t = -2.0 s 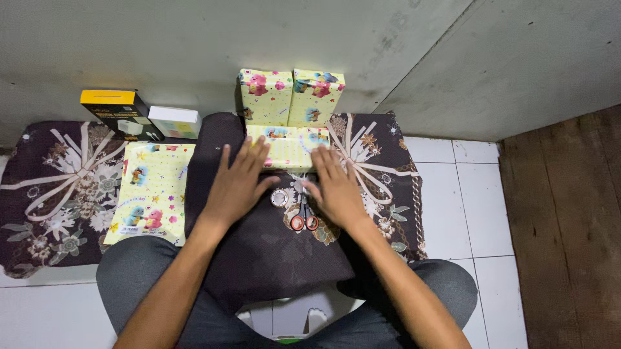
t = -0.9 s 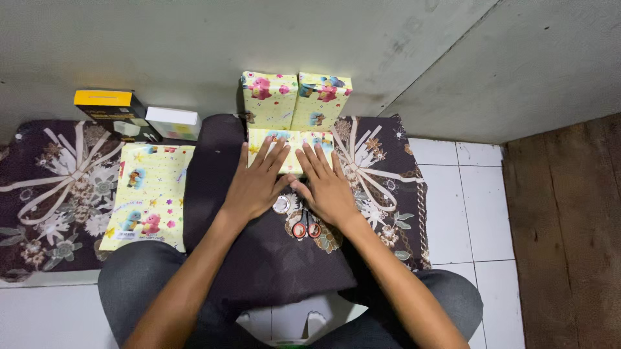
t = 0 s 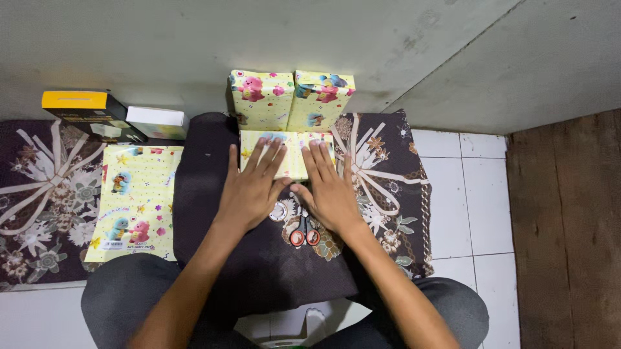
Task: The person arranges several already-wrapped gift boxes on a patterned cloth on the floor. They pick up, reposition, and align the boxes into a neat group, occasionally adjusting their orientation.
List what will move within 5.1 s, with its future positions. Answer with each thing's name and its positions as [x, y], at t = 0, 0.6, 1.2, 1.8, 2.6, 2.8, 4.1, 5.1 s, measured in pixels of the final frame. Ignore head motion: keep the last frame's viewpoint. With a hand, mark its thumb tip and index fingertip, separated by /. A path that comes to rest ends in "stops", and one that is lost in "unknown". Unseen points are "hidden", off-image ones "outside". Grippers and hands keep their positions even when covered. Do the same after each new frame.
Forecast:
left hand: [288, 181]/[280, 145] [293, 186]/[282, 147] [273, 170]/[255, 137] [277, 174]/[273, 143] [273, 185]/[272, 142] [273, 184]/[272, 142] [273, 120]/[269, 83] [265, 120]/[261, 81]
right hand: [291, 187]/[307, 147] [295, 185]/[312, 144] [310, 174]/[327, 140] [303, 180]/[313, 144] [315, 183]/[319, 145] [302, 185]/[307, 146] [307, 98]/[301, 75] [308, 97]/[302, 79]

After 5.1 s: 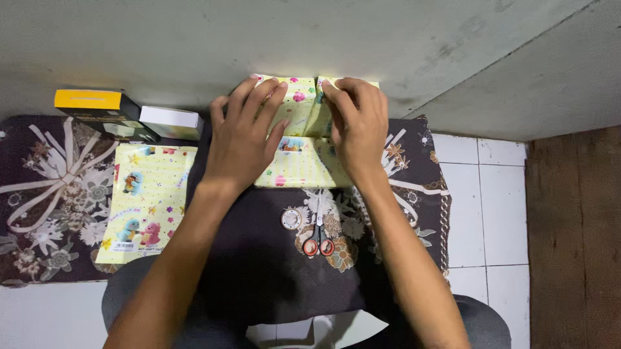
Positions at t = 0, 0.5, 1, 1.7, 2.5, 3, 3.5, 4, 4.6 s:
left hand: [285, 125]/[284, 85] [285, 128]/[284, 88] [285, 129]/[284, 89] [261, 112]/[266, 88] [248, 104]/[243, 84] [260, 112]/[252, 102] [295, 192]/[300, 157] [281, 201]/[285, 151] [290, 202]/[292, 153]
right hand: [331, 103]/[326, 85] [330, 106]/[329, 81] [328, 100]/[329, 88] [327, 102]/[325, 87] [327, 102]/[324, 89] [333, 118]/[337, 95] [324, 202]/[326, 163] [333, 189]/[338, 155] [317, 196]/[324, 158]

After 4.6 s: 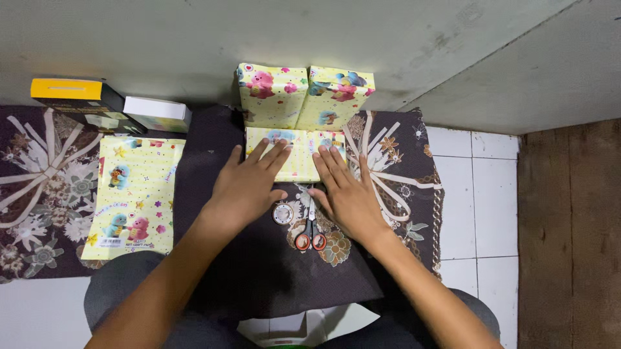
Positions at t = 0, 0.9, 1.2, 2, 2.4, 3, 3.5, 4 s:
left hand: [283, 199]/[285, 148] [259, 173]/[240, 169] [259, 174]/[241, 170] [285, 173]/[278, 146] [292, 243]/[285, 195] [296, 238]/[290, 193] stops
right hand: [310, 193]/[318, 153] [330, 172]/[348, 147] [331, 173]/[347, 148] [319, 197]/[332, 153] [313, 243]/[337, 193] [301, 241]/[326, 195] stops

